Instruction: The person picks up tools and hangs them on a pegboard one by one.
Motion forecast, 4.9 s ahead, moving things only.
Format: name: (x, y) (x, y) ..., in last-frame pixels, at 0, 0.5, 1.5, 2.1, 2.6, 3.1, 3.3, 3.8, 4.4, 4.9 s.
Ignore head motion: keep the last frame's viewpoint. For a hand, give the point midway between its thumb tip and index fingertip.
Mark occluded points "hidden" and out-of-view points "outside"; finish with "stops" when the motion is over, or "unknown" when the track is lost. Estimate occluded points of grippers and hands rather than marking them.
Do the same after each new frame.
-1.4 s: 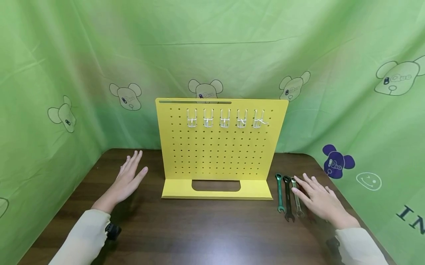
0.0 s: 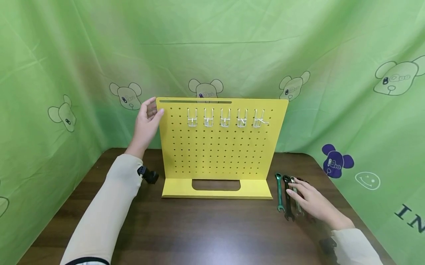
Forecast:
green wrench: (280, 192) (280, 192) (280, 192) (280, 191) (280, 191) (283, 190) (283, 190) (285, 185) (281, 178) (258, 168)
right hand: (299, 187) (296, 189) (291, 191) (293, 193) (292, 192) (294, 191) (294, 191) (295, 185) (289, 176) (267, 168)

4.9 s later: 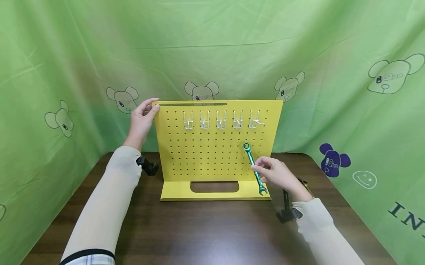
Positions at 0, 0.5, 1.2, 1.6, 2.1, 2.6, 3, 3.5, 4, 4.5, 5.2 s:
green wrench: (255, 169) (223, 162) (197, 150) (195, 148) (192, 145) (190, 143) stops
right hand: (265, 168) (233, 162) (207, 150) (205, 148) (201, 145) (200, 143) (203, 143) (210, 149) (227, 155) (258, 164) (290, 179)

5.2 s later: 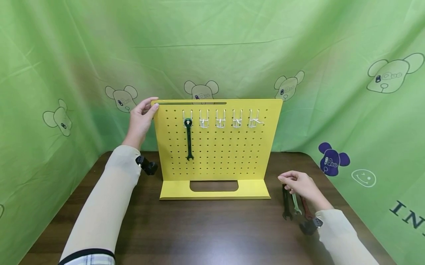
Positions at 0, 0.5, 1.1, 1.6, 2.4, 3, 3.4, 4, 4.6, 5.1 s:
black wrench: (286, 197) (286, 197) (286, 198) (285, 197) (289, 195) (290, 192) (291, 185) (271, 175) (233, 161) (213, 151)
right hand: (290, 178) (297, 187) (296, 191) (297, 193) (298, 192) (298, 187) (298, 179) (279, 170) (241, 157) (222, 147)

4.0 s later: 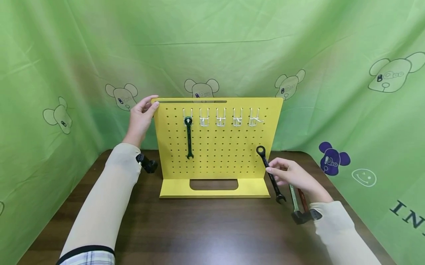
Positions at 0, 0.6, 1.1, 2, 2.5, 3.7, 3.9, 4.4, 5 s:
black wrench: (271, 174) (233, 160) (213, 150) (208, 146) (205, 143) stops
right hand: (279, 170) (241, 156) (222, 146) (217, 142) (216, 140) (233, 148) (239, 152) (260, 164) (287, 178)

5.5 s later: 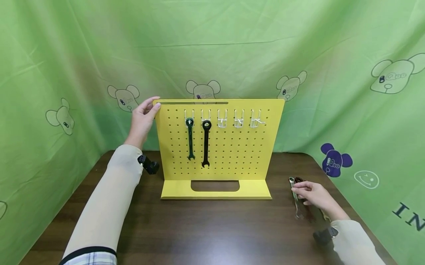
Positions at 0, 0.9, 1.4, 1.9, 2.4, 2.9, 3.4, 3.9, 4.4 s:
silver wrench: (295, 197) (295, 197) (294, 195) (295, 194) (297, 195) (298, 194) (295, 189) (293, 182) (284, 173)
right hand: (304, 188) (305, 193) (307, 194) (307, 194) (306, 193) (306, 192) (303, 186) (302, 179) (295, 168)

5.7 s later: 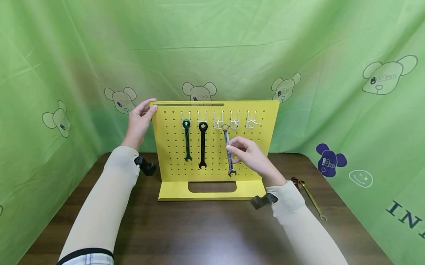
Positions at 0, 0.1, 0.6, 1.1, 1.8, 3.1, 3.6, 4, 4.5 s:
silver wrench: (229, 151) (226, 150) (222, 148) (221, 146) (218, 144) (217, 141) stops
right hand: (238, 147) (236, 146) (231, 144) (230, 143) (228, 142) (247, 158) (267, 165) (288, 174) (308, 186)

